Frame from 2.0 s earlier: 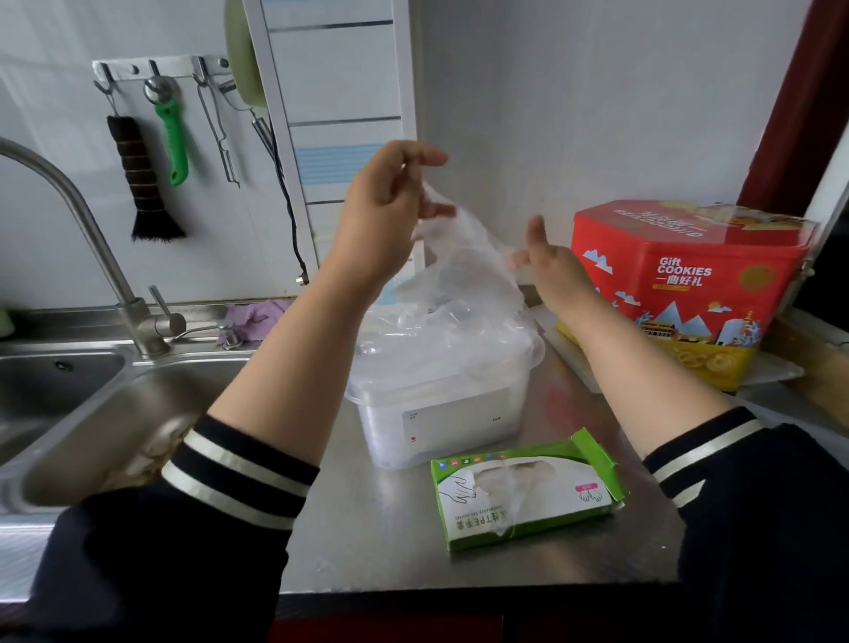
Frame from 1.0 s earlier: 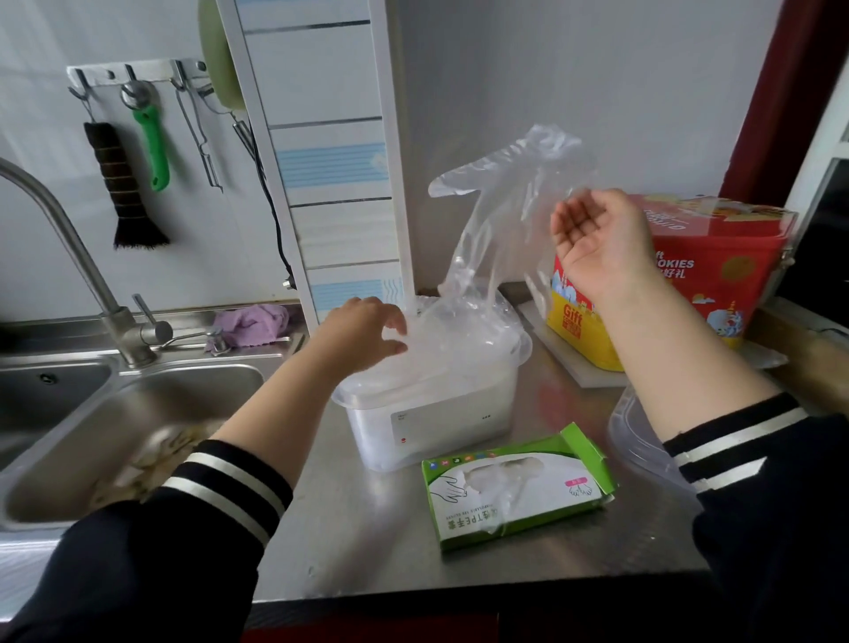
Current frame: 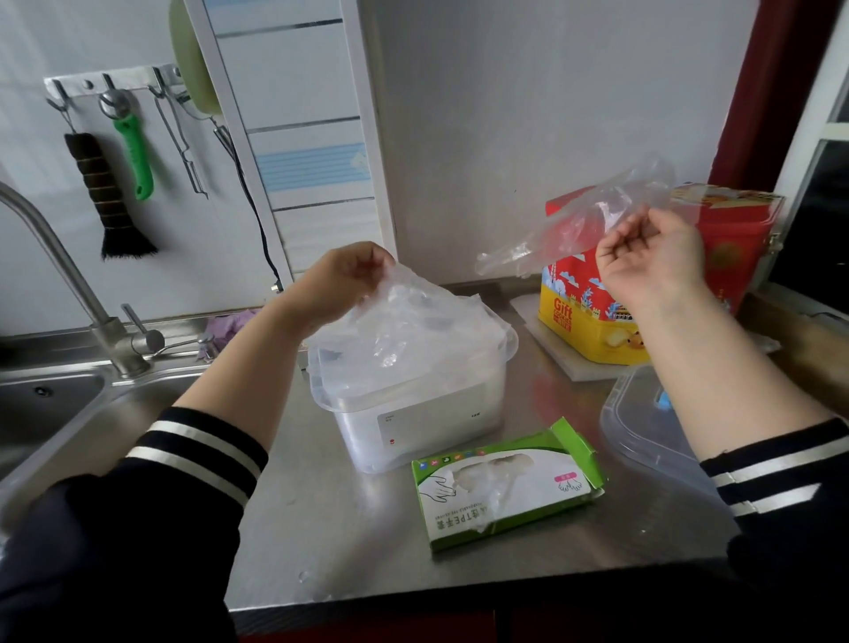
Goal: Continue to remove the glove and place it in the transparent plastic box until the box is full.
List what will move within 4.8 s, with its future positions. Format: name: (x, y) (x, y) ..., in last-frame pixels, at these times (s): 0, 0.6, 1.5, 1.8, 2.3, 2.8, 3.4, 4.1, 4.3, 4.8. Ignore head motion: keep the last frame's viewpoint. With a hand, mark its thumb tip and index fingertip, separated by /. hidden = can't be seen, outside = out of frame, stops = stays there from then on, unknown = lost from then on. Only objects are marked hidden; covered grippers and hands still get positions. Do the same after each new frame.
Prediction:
clear disposable glove: (584, 219) (560, 230) (435, 321) (433, 330) (416, 340) (409, 377) hidden hidden hidden hidden
left hand: (365, 290)/(393, 279) (420, 300)/(407, 256) (353, 337)/(392, 309) (379, 376)/(386, 331) (402, 372)/(403, 329) (407, 386)/(385, 370) (440, 376)/(432, 376) (517, 508)/(496, 440) (517, 510)/(495, 433) (479, 461)/(477, 459)
right hand: (635, 212)/(637, 208) (587, 170)/(576, 171) (494, 291)/(506, 312) (492, 310)/(511, 289) (439, 355)/(433, 327) (426, 365)/(454, 363) (464, 347)/(459, 336) (492, 473)/(501, 457) (497, 470)/(496, 469) (525, 434)/(511, 420)

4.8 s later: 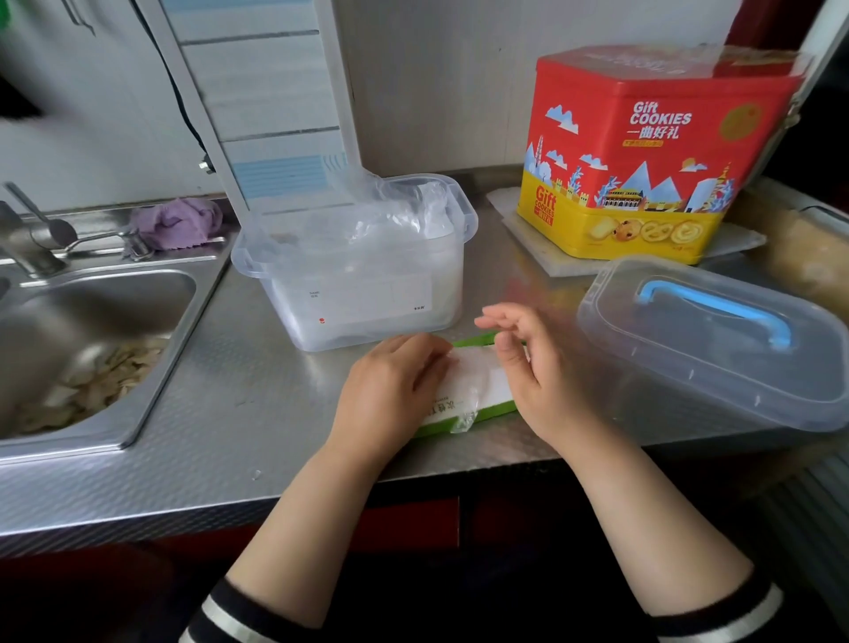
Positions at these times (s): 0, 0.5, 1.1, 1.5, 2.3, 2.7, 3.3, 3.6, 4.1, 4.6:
clear disposable glove: (458, 371) (439, 336) (474, 332) (459, 311) (355, 202) (371, 232) hidden hidden hidden hidden
clear disposable glove: hidden hidden hidden hidden hidden hidden hidden hidden (456, 346) (481, 277)
left hand: (446, 355)/(444, 354) (397, 281)/(414, 296) (476, 284)/(455, 207) (460, 292)/(446, 196) (272, 143)/(286, 136) (362, 216)/(347, 255) (448, 326)/(449, 313) (436, 345)/(451, 327) (425, 372)/(441, 326) (446, 273)/(459, 292)
right hand: (500, 321)/(484, 312) (461, 343)/(470, 337) (468, 260)/(446, 290) (426, 252)/(430, 162) (395, 190)/(396, 159) (390, 222)/(400, 207) (446, 362)/(467, 357) (461, 356)/(454, 356) (454, 315)/(458, 321) (498, 195)/(504, 191)

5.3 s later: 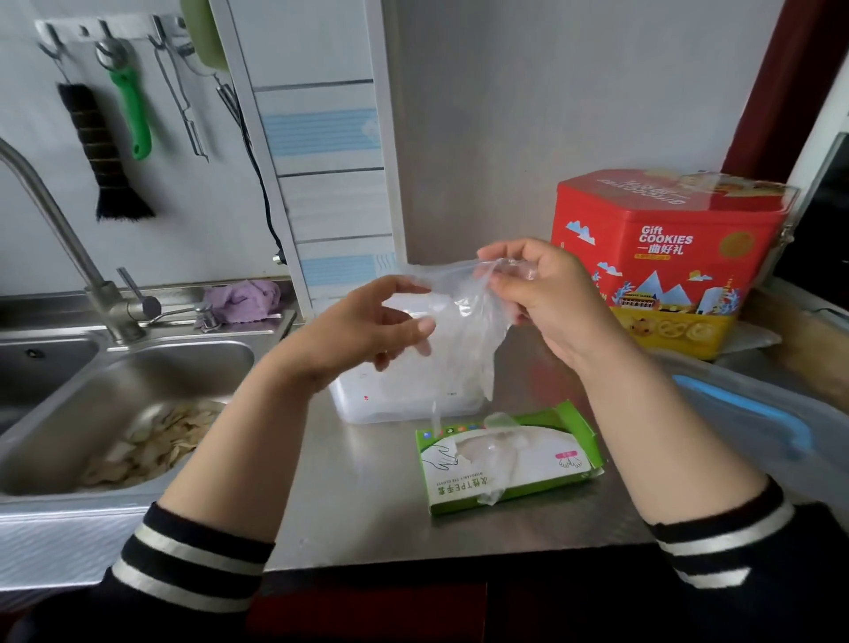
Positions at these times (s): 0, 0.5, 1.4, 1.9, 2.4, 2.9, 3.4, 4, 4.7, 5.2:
clear disposable glove: (458, 318) (431, 275) (420, 311) hidden hidden hidden hidden hidden hidden hidden
clear disposable glove: hidden hidden hidden hidden (507, 402) (527, 377) (450, 334) (403, 315) (418, 310) hidden
left hand: (435, 318)/(437, 293) (415, 276)/(395, 255) (380, 318)/(373, 283) (530, 473)/(505, 396) (528, 489)/(490, 401) (529, 392)/(514, 361) (402, 306)/(412, 322) (369, 288)/(357, 294) (376, 238)/(385, 210) (487, 433)/(481, 398)
right hand: (487, 280)/(481, 257) (433, 228)/(427, 200) (465, 282)/(460, 274) (500, 440)/(500, 431) (511, 345)/(507, 360) (527, 289)/(521, 301) (483, 281)/(481, 249) (424, 293)/(427, 254) (491, 490)/(474, 454) (490, 420)/(490, 430)

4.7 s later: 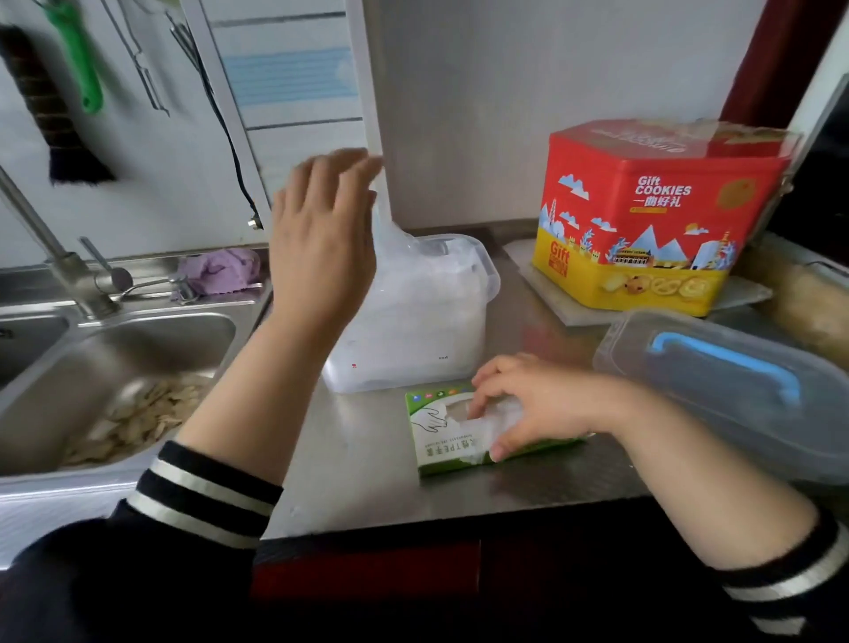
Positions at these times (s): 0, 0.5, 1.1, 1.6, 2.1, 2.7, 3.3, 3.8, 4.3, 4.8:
clear disposable glove: hidden (482, 402) (466, 394) (473, 395) (473, 384) (472, 408) (498, 373) (493, 359) (435, 306) (388, 281)
left hand: (356, 192)/(365, 161) (481, 398)/(473, 363) (469, 385)/(463, 390) (474, 382)/(476, 386) (486, 390)/(476, 387) (489, 397)/(479, 391) (504, 420)/(469, 422) (435, 305)/(446, 305) (366, 255)/(384, 254) (331, 257)/(326, 261)
right hand: (485, 455)/(467, 419) (483, 385)/(483, 395) (458, 379)/(469, 380) (485, 386)/(493, 400) (485, 364)/(490, 391) (493, 384)/(495, 396) (518, 315)/(504, 335) (499, 280)/(485, 303) (482, 287)/(479, 276) (453, 238)/(459, 218)

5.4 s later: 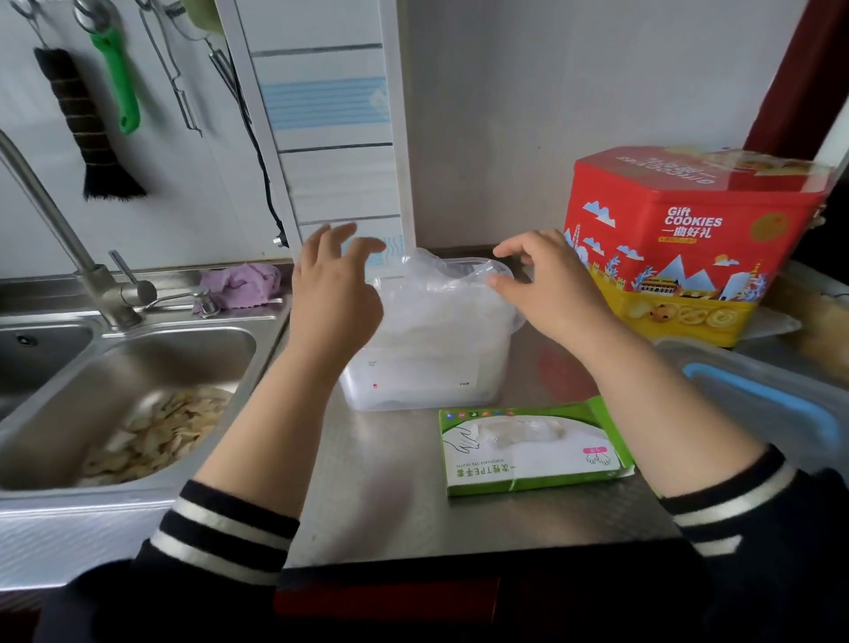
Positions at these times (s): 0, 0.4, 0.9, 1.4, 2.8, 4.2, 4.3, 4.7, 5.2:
clear disposable glove: hidden hidden (508, 425) (532, 394) (433, 296) (433, 308) hidden hidden hidden
left hand: (347, 286)/(375, 240) (534, 435)/(517, 384) (533, 452)/(512, 395) (524, 464)/(508, 407) (381, 231)/(372, 235) (537, 460)/(508, 397) (527, 453)/(504, 397) (516, 452)/(505, 399) (523, 455)/(504, 405)
right hand: (488, 276)/(494, 254) (506, 445)/(506, 424) (514, 400)/(514, 417) (582, 333)/(569, 343) (496, 227)/(495, 245) (502, 434)/(504, 433) (506, 429)/(498, 429) (509, 432)/(500, 443) (515, 436)/(506, 434)

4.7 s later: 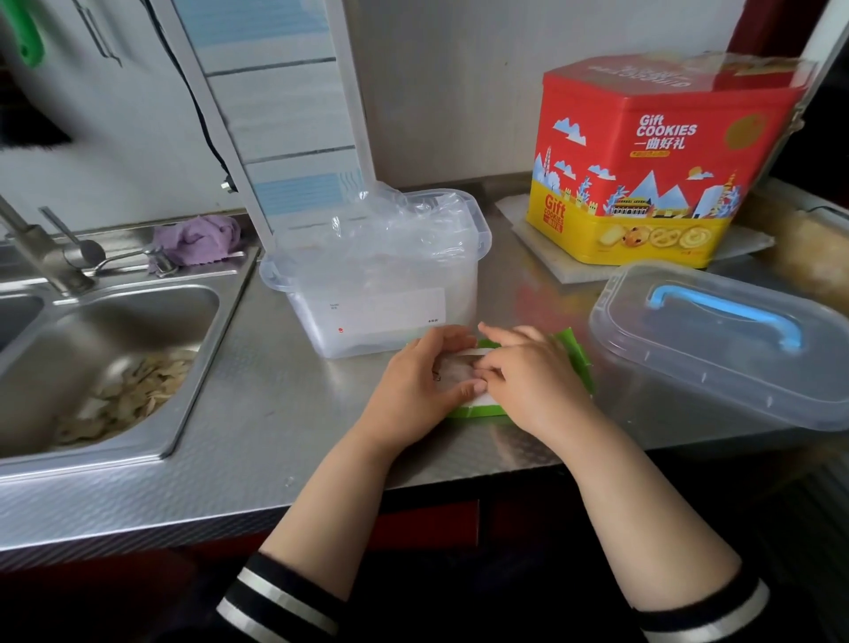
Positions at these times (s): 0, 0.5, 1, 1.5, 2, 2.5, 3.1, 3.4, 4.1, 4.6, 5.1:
clear disposable glove: hidden hidden (476, 373) (492, 299) (504, 369) (449, 305) (379, 233) (390, 228) (390, 239) stops
left hand: (484, 382)/(471, 330) (490, 384)/(471, 337) (469, 384)/(471, 340) (483, 386)/(471, 352) (488, 332)/(458, 272) (411, 257)/(417, 271) (335, 200)/(314, 187) (395, 234)/(386, 243) (428, 273)/(407, 247) (497, 394)/(478, 342) (488, 398)/(473, 343)
right hand: (477, 365)/(470, 377) (483, 368)/(475, 368) (482, 369)/(482, 377) (540, 246)/(521, 260) (489, 299)/(478, 332) (453, 338)/(464, 290) (418, 196)/(439, 180) (415, 229)/(430, 192) (473, 344)/(489, 343) (484, 378)/(485, 374) (482, 363)/(483, 377)

